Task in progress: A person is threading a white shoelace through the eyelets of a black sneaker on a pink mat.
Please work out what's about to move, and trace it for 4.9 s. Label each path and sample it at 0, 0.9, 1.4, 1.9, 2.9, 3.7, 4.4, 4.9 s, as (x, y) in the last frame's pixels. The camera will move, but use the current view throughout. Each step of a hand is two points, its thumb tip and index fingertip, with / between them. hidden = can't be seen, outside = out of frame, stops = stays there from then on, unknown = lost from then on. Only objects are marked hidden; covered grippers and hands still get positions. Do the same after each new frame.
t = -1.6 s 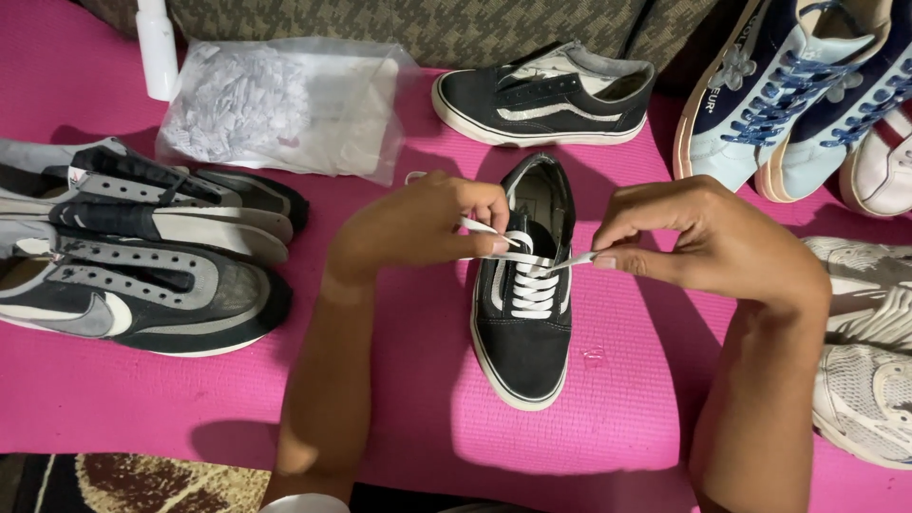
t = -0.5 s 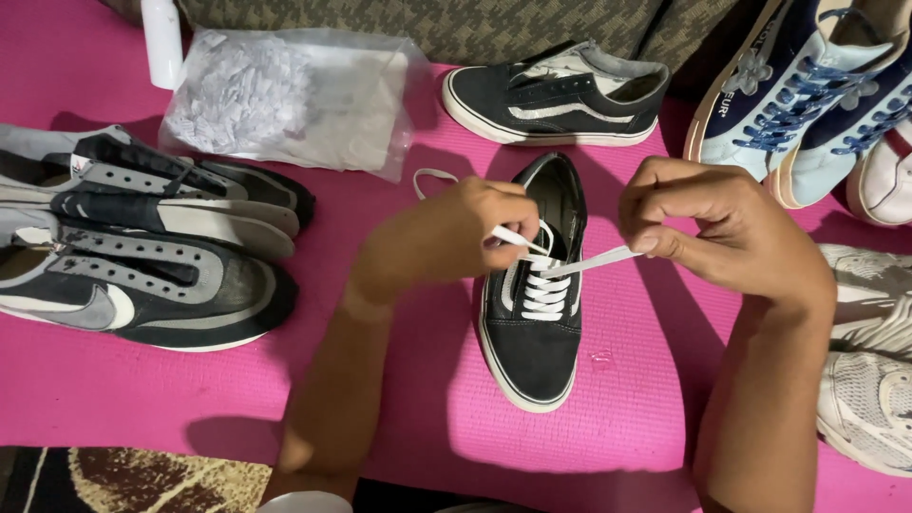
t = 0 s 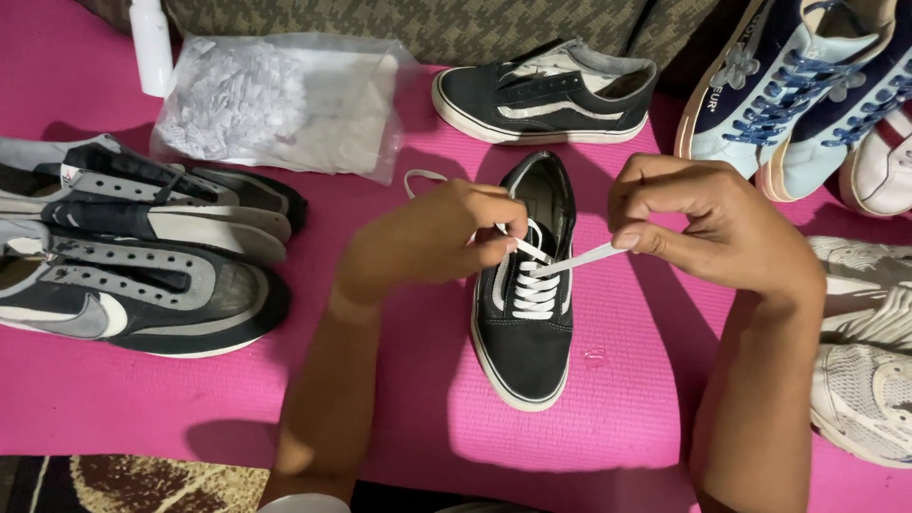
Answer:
black sneaker with white side stripe: (524, 285) (523, 285) (523, 284) (522, 284) (527, 286) (529, 286) (530, 291) (535, 265)
white shoelace: (539, 268) (538, 266) (519, 234) (511, 228) (509, 228) (503, 226) (510, 235) (517, 210)
left hand: (496, 249)/(504, 249) (520, 236)/(519, 237) (432, 154)/(430, 158) (379, 128)/(381, 122) (363, 115)/(368, 109) (399, 115)/(403, 113) (397, 113)/(405, 114) (369, 94)/(374, 89)
right hand: (615, 254)/(622, 253) (558, 300)/(569, 281) (567, 305)/(584, 285) (570, 299)/(563, 282) (589, 276)/(549, 267) (601, 265)/(563, 272) (564, 291)/(563, 278) (571, 258)/(562, 250)

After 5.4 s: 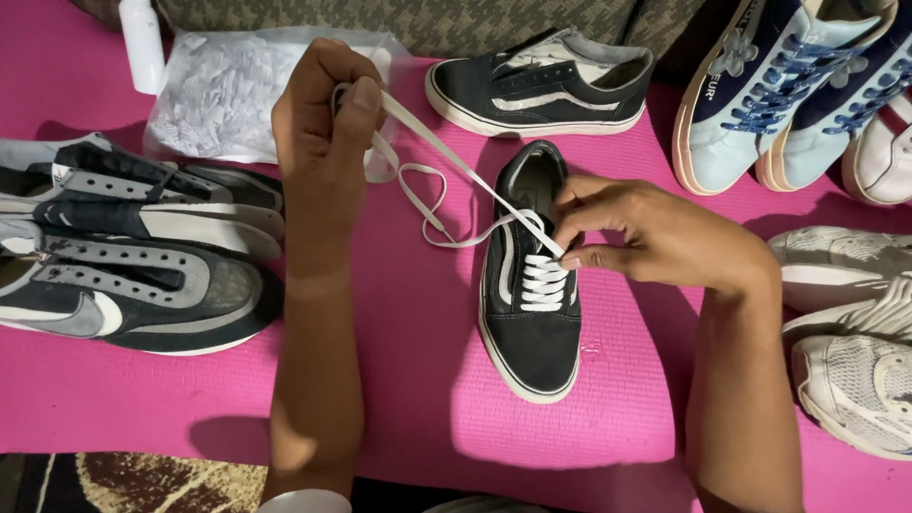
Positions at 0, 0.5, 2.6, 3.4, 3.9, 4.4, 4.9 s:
white shoelace: (512, 212) (509, 210) (573, 254) stops
left hand: (369, 87)/(378, 95) (359, 86)/(365, 84) (498, 308)/(488, 302) (564, 317)/(609, 210) (482, 186)/(480, 199) (357, 73)/(363, 88) (474, 163)/(485, 147)
right hand: (577, 271)/(560, 264) (538, 236)/(505, 182) outside (682, 257)/(675, 229) (765, 237)/(760, 208) (732, 236)/(700, 186) (827, 234)/(847, 188)

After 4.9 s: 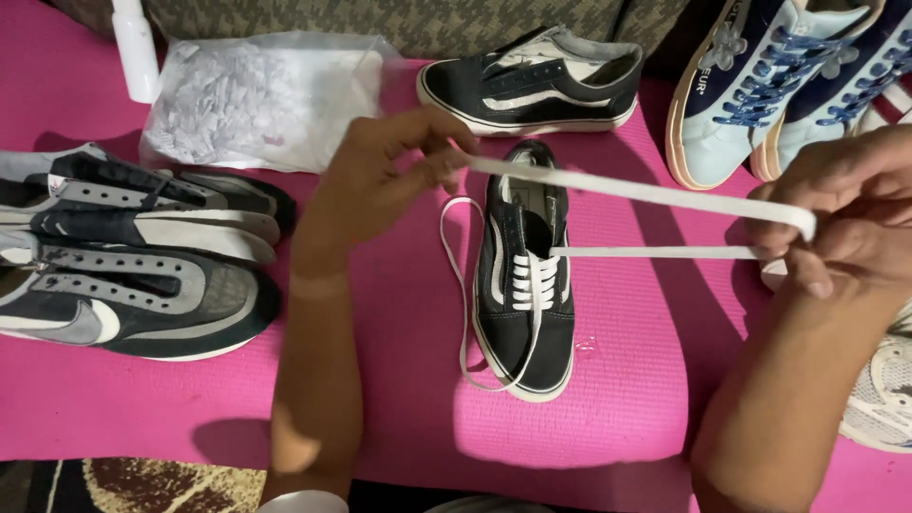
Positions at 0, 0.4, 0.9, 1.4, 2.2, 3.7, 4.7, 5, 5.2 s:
black sneaker with white side stripe: (524, 274) (524, 274) (524, 274) (524, 274) (524, 274) (522, 259) stops
white shoelace: (563, 252) (561, 250) (559, 251) (553, 256) (540, 274) (538, 257) (546, 239) (536, 241) (536, 241)
left hand: (464, 166)/(475, 149) (529, 211)/(543, 212) (529, 184)/(526, 191) (488, 260)/(494, 251) (495, 268)/(490, 255) (482, 227)/(483, 223) (511, 220)/(501, 224) stops
right hand: (820, 230)/(837, 183) outside outside (886, 320)/(899, 336) (635, 280)/(595, 233) (537, 209)/(539, 220) (541, 201)/(533, 209) (546, 215)/(524, 213) (550, 222)/(527, 214)

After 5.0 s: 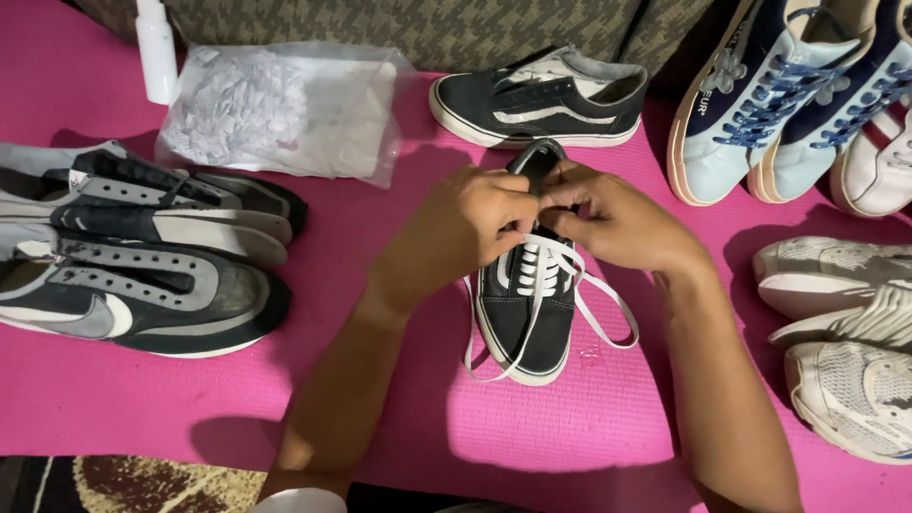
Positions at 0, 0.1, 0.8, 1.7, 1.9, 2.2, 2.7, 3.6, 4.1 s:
black sneaker with white side stripe: (527, 265) (528, 264) (537, 267) (524, 268) (525, 268) (525, 268) (530, 278) stops
white shoelace: (544, 252) (544, 253) (546, 264) (538, 260) (539, 260) (537, 260) (540, 273) stops
left hand: (520, 234)/(510, 239) (518, 235)/(509, 241) (519, 273)/(531, 223) (520, 250)/(526, 192) (523, 248)/(524, 201) (524, 244)/(525, 211) (516, 249)/(519, 226) (527, 243)/(542, 213) (509, 277)/(523, 274)
right hand: (554, 227)/(532, 224) (558, 234)/(535, 226) (548, 240)/(553, 234) (547, 238)/(539, 232) (543, 237)/(558, 232) (542, 235)/(544, 232) (548, 236)/(543, 231) (671, 189)/(667, 188) (620, 214)/(617, 193)

